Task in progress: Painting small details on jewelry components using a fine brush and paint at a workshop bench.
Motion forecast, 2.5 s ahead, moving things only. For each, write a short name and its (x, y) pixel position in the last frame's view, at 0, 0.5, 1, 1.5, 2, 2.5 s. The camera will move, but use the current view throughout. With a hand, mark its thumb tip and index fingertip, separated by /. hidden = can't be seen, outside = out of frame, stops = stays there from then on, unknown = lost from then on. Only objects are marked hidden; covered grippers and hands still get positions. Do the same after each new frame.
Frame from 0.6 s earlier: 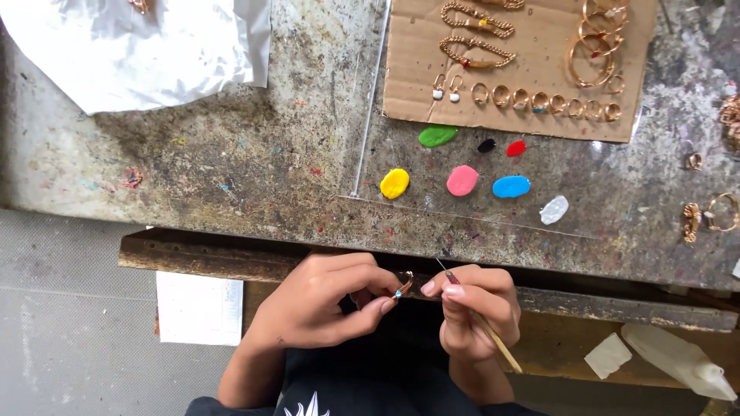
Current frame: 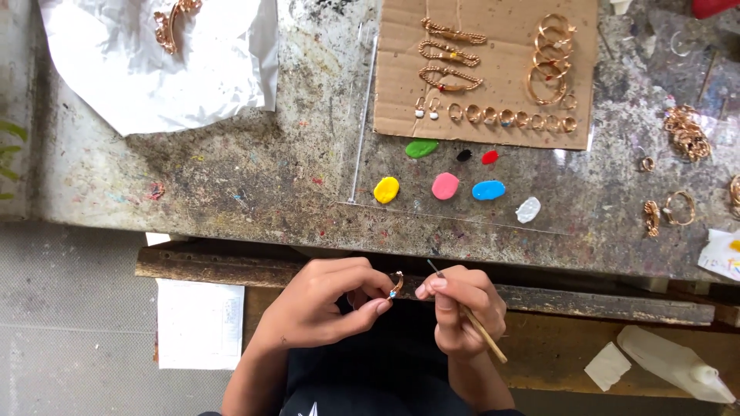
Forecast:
fine wooden-handled brush: (468, 313) (628, 351) (707, 316) (681, 336) (695, 351) (555, 349)
right hand: (444, 293)/(436, 286) (598, 305)/(599, 309) (714, 283)/(709, 291) (709, 308)/(680, 298) (718, 349)/(710, 323) (554, 324)/(556, 312)

